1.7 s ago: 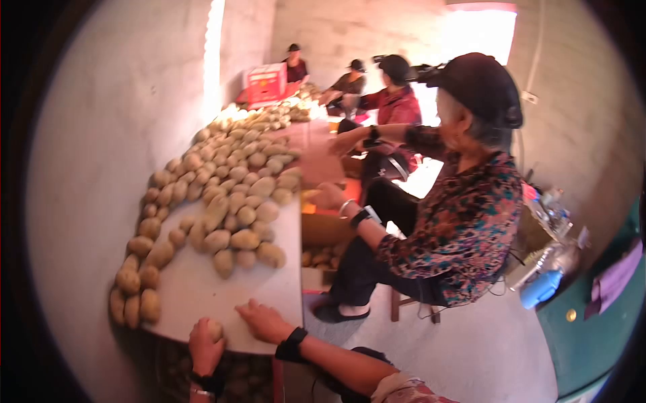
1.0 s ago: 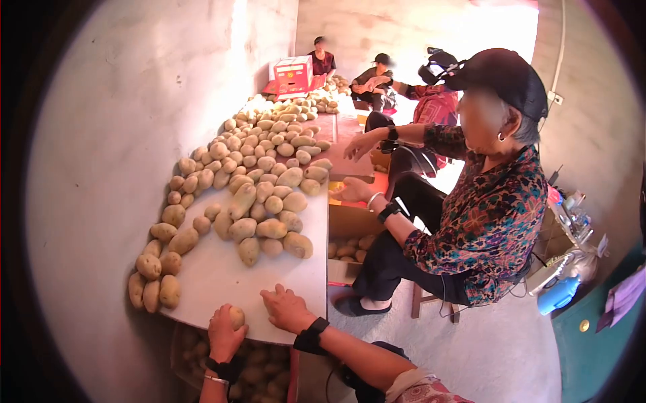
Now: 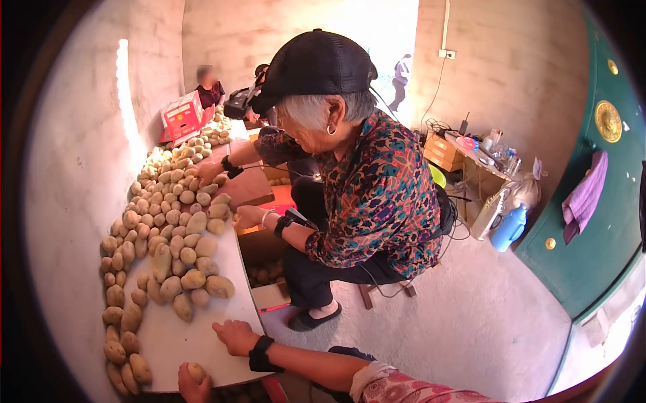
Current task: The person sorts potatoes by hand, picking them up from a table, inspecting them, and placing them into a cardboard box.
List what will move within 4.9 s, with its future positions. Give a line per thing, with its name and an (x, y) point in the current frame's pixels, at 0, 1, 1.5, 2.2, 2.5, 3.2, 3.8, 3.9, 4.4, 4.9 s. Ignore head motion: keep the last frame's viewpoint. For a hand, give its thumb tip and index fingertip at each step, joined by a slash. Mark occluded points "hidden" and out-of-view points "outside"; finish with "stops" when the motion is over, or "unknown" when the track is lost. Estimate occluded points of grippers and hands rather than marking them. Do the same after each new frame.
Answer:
small yellowish potato: (196, 373) (191, 369) (190, 368) (191, 367) (192, 366) (208, 371) (212, 369) (212, 368) (209, 367) (203, 378)
left hand: (208, 379)/(194, 366) (205, 376)/(191, 364) (206, 377)/(190, 361) (204, 373)/(185, 358) (204, 371)/(185, 357) (216, 375)/(200, 357) (220, 372)/(207, 356) (221, 372)/(207, 356) (219, 372)/(201, 355) (211, 382)/(195, 368)
right hand: (231, 341)/(222, 330) (207, 356)/(195, 342) (229, 343)/(220, 335) (207, 357)/(209, 346) (203, 354)/(202, 345) (212, 354)/(207, 344) (217, 341)/(206, 331) (216, 339)/(207, 329) (212, 339)/(205, 331) (226, 343)/(213, 329)

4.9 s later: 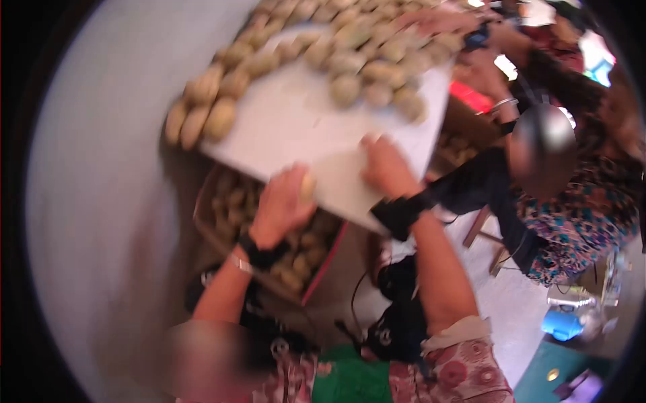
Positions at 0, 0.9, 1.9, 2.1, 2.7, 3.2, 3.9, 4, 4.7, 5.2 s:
left hand: (310, 198)/(307, 169) (206, 210)/(211, 197) (190, 172)/(188, 165) (198, 169)/(196, 163) (205, 174)/(205, 168) (223, 170)/(222, 164) (241, 167)/(245, 161) (246, 169)/(250, 162) (260, 170)/(267, 159) (260, 178)/(264, 165)
right hand: (368, 170)/(366, 142) (368, 85)/(340, 79) (238, 241)/(237, 217) (224, 221)/(225, 191) (242, 185)/(239, 174) (251, 180)/(247, 169) (264, 182)/(260, 174) (267, 184)/(262, 175) (268, 187)/(262, 179) (275, 188)/(269, 183)

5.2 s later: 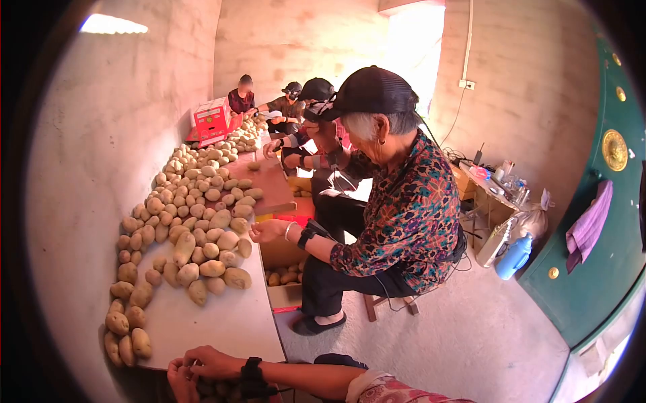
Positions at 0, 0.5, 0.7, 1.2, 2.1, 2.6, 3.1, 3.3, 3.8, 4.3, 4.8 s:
left hand: (186, 368)/(183, 360) (183, 364)/(181, 361) (185, 362)/(184, 361) (188, 366)/(189, 362) (177, 367)/(178, 364) (170, 363)/(165, 356) (174, 369)/(166, 359) (174, 370)/(167, 362) (171, 374)/(164, 365) (175, 376)/(169, 368) (175, 385)/(160, 370)
right hand: (194, 368)/(190, 366) (196, 372)/(190, 370) (196, 372)/(189, 369) (198, 373)/(192, 371) (184, 371)/(182, 366) (181, 373)/(184, 369) (182, 370)/(186, 370) (183, 373)/(186, 372) (186, 380)/(186, 377) (192, 383)/(191, 381) (183, 389)/(185, 389)

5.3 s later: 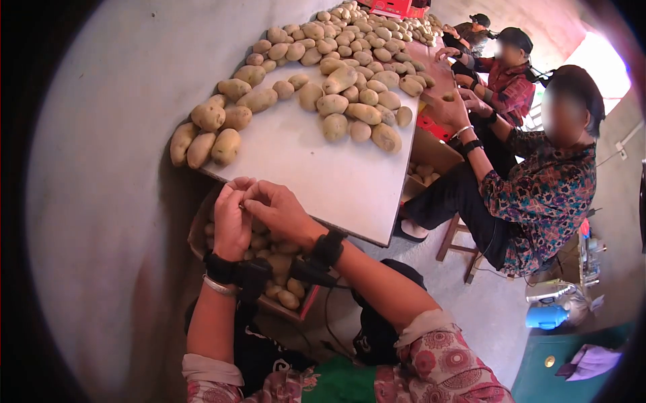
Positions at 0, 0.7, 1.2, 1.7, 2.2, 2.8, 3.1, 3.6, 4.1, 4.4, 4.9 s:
round pinkish-brown potato: (359, 131) (355, 131) (299, 185) (302, 182) (319, 203) (309, 202) (304, 202) (262, 185) (248, 198) (247, 199) (245, 203)
oblong yellow potato: (363, 114) (363, 114) (330, 123) (308, 149) (308, 149) (307, 165) (305, 171) (360, 155) (333, 189) (335, 176) (333, 173)
greenish oval potato: (334, 127) (334, 127) (307, 129) (301, 135) stops
plump speckled potato: (332, 105) (332, 105) (332, 105) (332, 110) (325, 129) (326, 137) stops
left hand: (243, 188)/(242, 176) (218, 184)/(217, 174) (251, 194)/(247, 182) (286, 192)/(273, 180) (324, 208)/(307, 180) (329, 203)/(322, 178) (321, 209)/(319, 192) (260, 174)/(268, 166) (243, 176)/(256, 183) (239, 183)/(259, 185) (252, 197)/(254, 186)
right hand: (246, 202)/(244, 200) (347, 117)/(366, 104) (321, 132)/(341, 124) (324, 115)/(334, 95) (318, 135)/(323, 119) (302, 175)/(306, 154) (302, 180)/(305, 164) (351, 137)/(338, 139) (333, 161)/(315, 171) (337, 151)/(322, 154) (337, 147)/(323, 155)

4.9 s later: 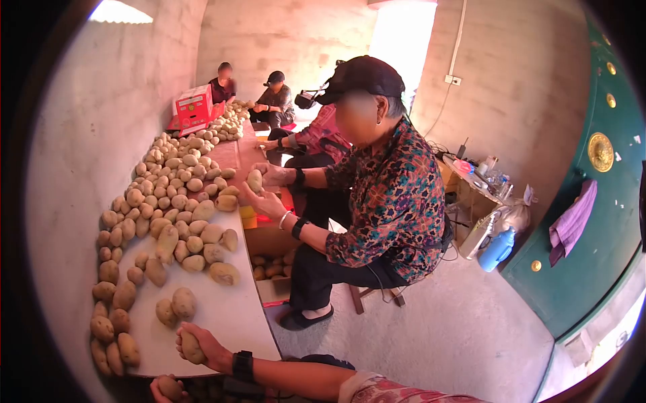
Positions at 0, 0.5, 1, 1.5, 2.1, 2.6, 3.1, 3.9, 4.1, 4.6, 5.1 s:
round pinkish-brown potato: (170, 388) (172, 387) (175, 386) (173, 385) (146, 400) outside stops
oblong yellow potato: (192, 346) (193, 344) (192, 345) (193, 340) (199, 334) (195, 339) outside hidden hidden hidden hidden
left hand: (167, 384)/(163, 375) (172, 383)/(165, 373) (158, 373)/(169, 369) (154, 377)/(159, 371) (131, 402)/(136, 395) (156, 400)/(163, 392) outside/(117, 400) (115, 395)/(113, 390) (115, 397)/(113, 391) (113, 401)/(110, 396) outside/(112, 399)
right hand: (183, 322)/(180, 333) (184, 321)/(180, 331) (183, 319)/(180, 331) (187, 318)/(179, 327) (197, 304)/(191, 313) (191, 309)/(185, 316) outside (170, 387)/(162, 375) (168, 378)/(160, 367) (166, 357)/(159, 337) (149, 324)/(160, 300)

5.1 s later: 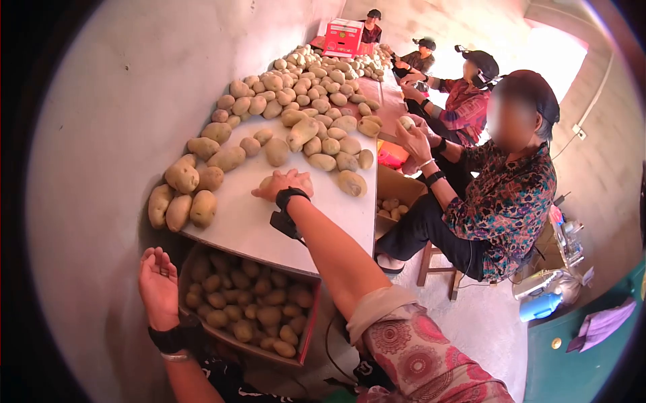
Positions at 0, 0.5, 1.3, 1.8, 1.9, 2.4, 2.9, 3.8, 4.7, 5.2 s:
greenish oval potato: (266, 186) (272, 204) (285, 244) (288, 245) (293, 245) (300, 246) (313, 268) hidden hidden hidden
plump speckled potato: (299, 184) (299, 186) (305, 206) (309, 220) (311, 221) (350, 229) (337, 235) (282, 233) (231, 201) (230, 193)
left hand: (149, 255)/(149, 249) (151, 259)/(151, 252) (192, 252)/(193, 247) (291, 261)/(284, 235) (300, 266)/(294, 235) (306, 259)/(298, 228) (311, 283)/(315, 255) (182, 262)/(178, 250) (157, 265)/(156, 257) (175, 264)/(174, 255)
right hand: (254, 192)/(276, 176) (266, 206)/(286, 190) (288, 259)/(299, 235) (292, 258)/(298, 235) (299, 258)/(302, 236) (341, 237)/(349, 213) (337, 250)/(332, 221) (275, 249)/(277, 218) (218, 219)/(229, 188) (240, 165)/(243, 153)

